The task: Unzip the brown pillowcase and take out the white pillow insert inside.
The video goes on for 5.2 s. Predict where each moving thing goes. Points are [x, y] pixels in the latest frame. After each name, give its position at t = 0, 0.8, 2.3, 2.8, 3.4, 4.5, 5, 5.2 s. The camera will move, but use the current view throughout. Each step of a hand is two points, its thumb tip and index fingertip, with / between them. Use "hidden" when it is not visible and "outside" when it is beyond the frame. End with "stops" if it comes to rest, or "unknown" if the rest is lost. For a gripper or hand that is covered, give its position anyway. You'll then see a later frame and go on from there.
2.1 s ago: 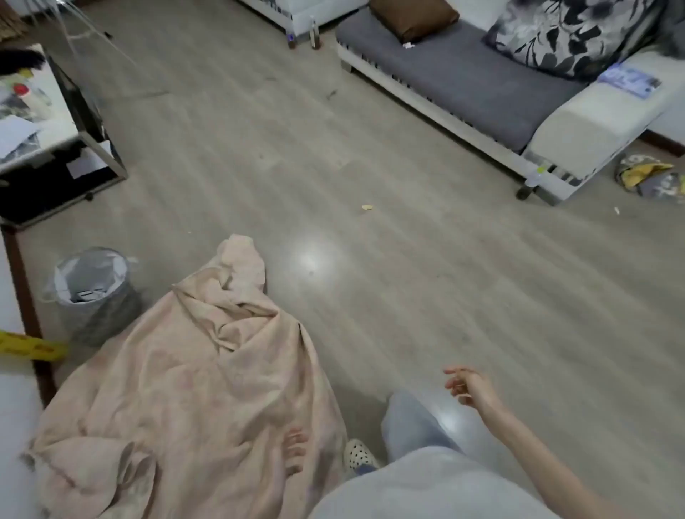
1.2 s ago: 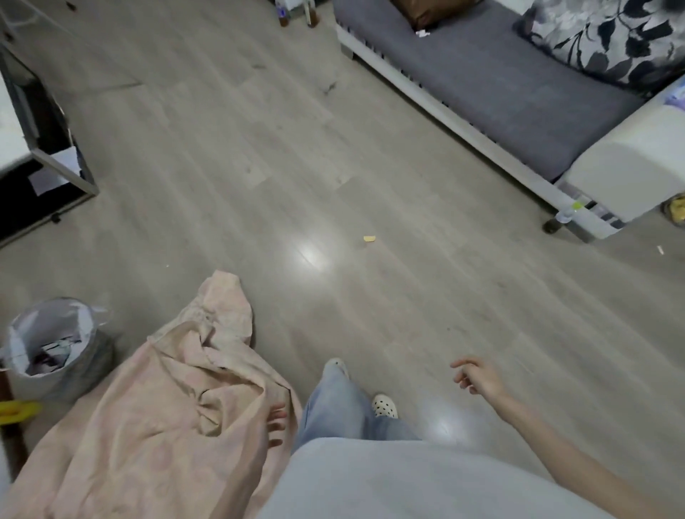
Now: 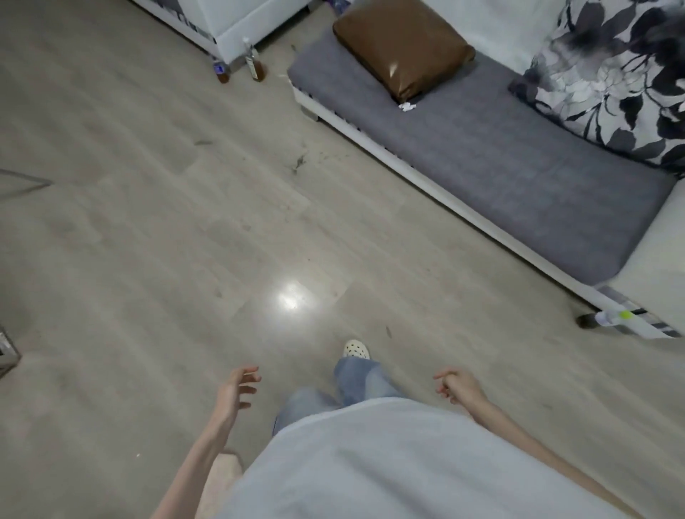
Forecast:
brown leather pillowcase: [402, 45] [402, 45] [402, 45] [405, 54] [408, 23] outside outside outside
left hand: [243, 374]/[259, 370] [211, 158]/[222, 162] [352, 18]/[353, 25] [371, 50]/[367, 64] [387, 0]/[384, 3] [424, 30]/[437, 27] [436, 26]/[440, 25] [440, 20]/[442, 22]
right hand: [449, 387]/[434, 382] [363, 200]/[355, 198] [381, 50]/[381, 51] [395, 91]/[404, 104] [421, 44]/[418, 50] [438, 34]/[435, 41] [442, 27]/[442, 24] [443, 29]/[440, 31]

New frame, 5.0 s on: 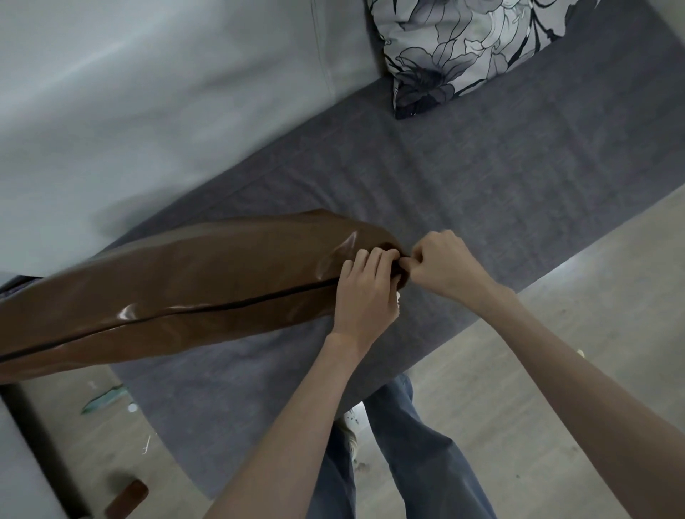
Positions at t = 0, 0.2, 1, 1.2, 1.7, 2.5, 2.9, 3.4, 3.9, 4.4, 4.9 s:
brown leather pillowcase: [203, 289] [201, 287] [209, 303] [206, 307] [262, 279] [284, 246] [249, 244] [239, 205] [205, 228] [220, 231] [234, 233]
white pillow insert: hidden hidden hidden hidden hidden [383, 218] [346, 206] [262, 179] [196, 202] [222, 235] [261, 255]
left hand: [394, 273]/[391, 259] [399, 264]/[394, 258] [392, 278]/[389, 271] [376, 289]/[372, 276] [313, 278]/[312, 257] [246, 271]/[244, 258] [138, 293]/[132, 290] [30, 299]/[37, 295] [73, 259]/[60, 267] [87, 299]/[74, 276] [100, 316]/[95, 269]
right hand: [407, 261]/[432, 272] [411, 259]/[427, 274] [395, 283]/[410, 289] [403, 291]/[412, 296] [468, 222]/[473, 224] [303, 283]/[265, 236] [281, 260]/[250, 214] [258, 240]/[221, 186] [135, 266]/[115, 253] [151, 291]/[141, 239] [154, 305]/[128, 263]

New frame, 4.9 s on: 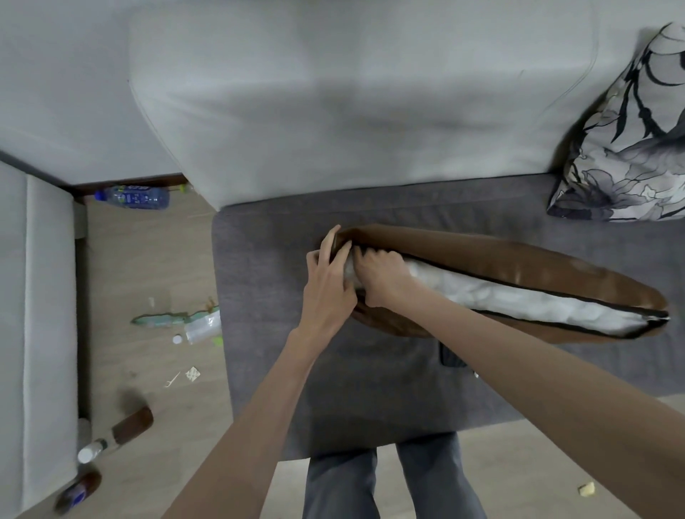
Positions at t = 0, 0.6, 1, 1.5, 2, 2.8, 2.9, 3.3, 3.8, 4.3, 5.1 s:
brown leather pillowcase: [498, 273] [505, 285] [449, 355] [459, 325] [461, 344] [386, 357] [388, 361] [371, 332] [362, 347] [346, 378] [364, 393]
white pillow insert: [498, 296] [494, 294] [437, 289] [565, 259] [524, 262] [501, 289] [497, 288] [577, 305] [553, 307] [493, 278] [461, 175]
left hand: [338, 279]/[352, 241] [346, 286]/[366, 254] [325, 279]/[354, 244] [463, 254]/[468, 222] [442, 303]/[441, 248] [342, 299]/[372, 237] [375, 318]/[405, 261] [455, 321]/[457, 271] [394, 349]/[424, 298] [287, 344]/[312, 290] [311, 362]/[315, 295]
right hand: [366, 287]/[357, 244] [409, 275]/[394, 257] [566, 267]/[587, 278] [568, 309]/[550, 219] [467, 298]/[463, 271] [683, 321]/[658, 297] [657, 318]/[645, 295] [499, 389]/[473, 320] [531, 343]/[512, 338] outside outside

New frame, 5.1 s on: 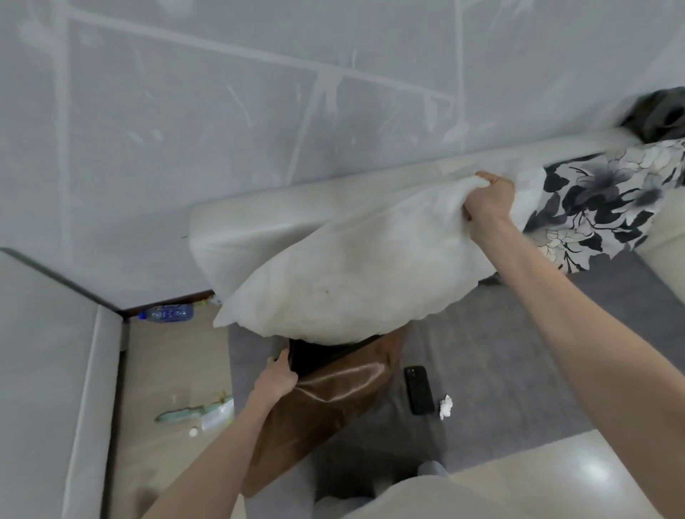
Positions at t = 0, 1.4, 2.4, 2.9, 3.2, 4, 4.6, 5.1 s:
brown leather pillowcase: [321, 391] [368, 364] [352, 368] [293, 375] [259, 366] [243, 417] [245, 420] [276, 388]
white pillow insert: [375, 265] [395, 217] [410, 258] stops
left hand: [288, 372]/[290, 336] [325, 388]/[340, 367] [281, 383]/[295, 359] [197, 397]/[180, 388] [208, 412]/[196, 406] [270, 433]/[263, 416] [281, 436]/[268, 421] [335, 386]/[323, 373]
right hand: [473, 199]/[469, 177] [430, 192]/[429, 183] [352, 380]/[318, 336] [279, 342]/[282, 344] [257, 314]/[256, 312] [315, 408]/[311, 409] [268, 380]/[276, 377] [318, 338]/[321, 339]

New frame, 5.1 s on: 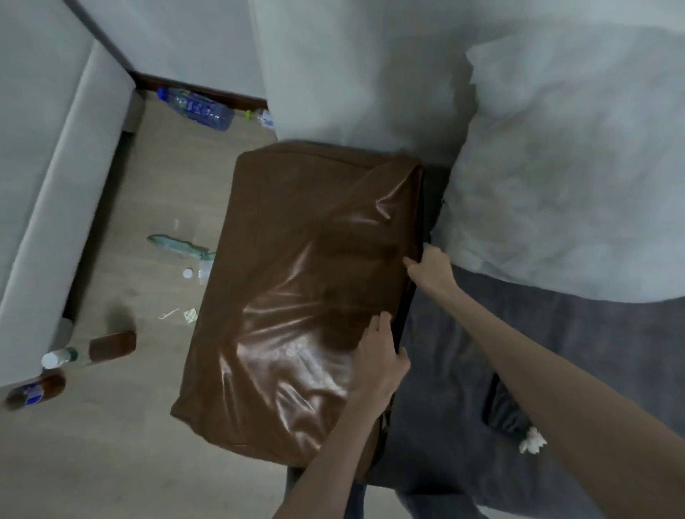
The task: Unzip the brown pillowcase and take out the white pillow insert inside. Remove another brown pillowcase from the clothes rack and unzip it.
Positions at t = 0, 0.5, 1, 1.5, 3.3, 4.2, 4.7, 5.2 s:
left hand: [402, 346]/[388, 314] [345, 454]/[363, 448] outside unknown
right hand: [407, 255]/[409, 259] [490, 405]/[472, 396] outside unknown

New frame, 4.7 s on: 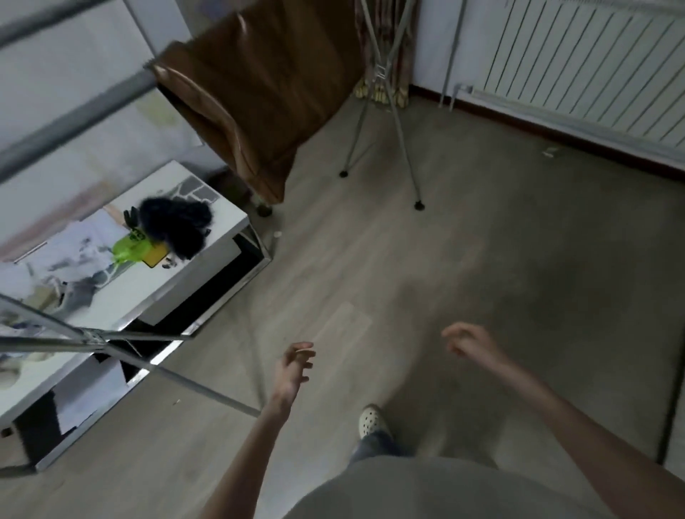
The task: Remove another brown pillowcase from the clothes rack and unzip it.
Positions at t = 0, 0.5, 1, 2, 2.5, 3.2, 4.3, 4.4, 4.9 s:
brown leather pillowcase: [268, 86] [268, 86] [268, 95] [217, 83] [61, 153] outside hidden hidden hidden
left hand: [306, 355]/[313, 346] [227, 163]/[224, 158] [177, 81]/[190, 87] [99, 16]/outside outside unknown
right hand: [463, 345]/[449, 340] [383, 127]/[364, 123] outside outside outside outside unknown

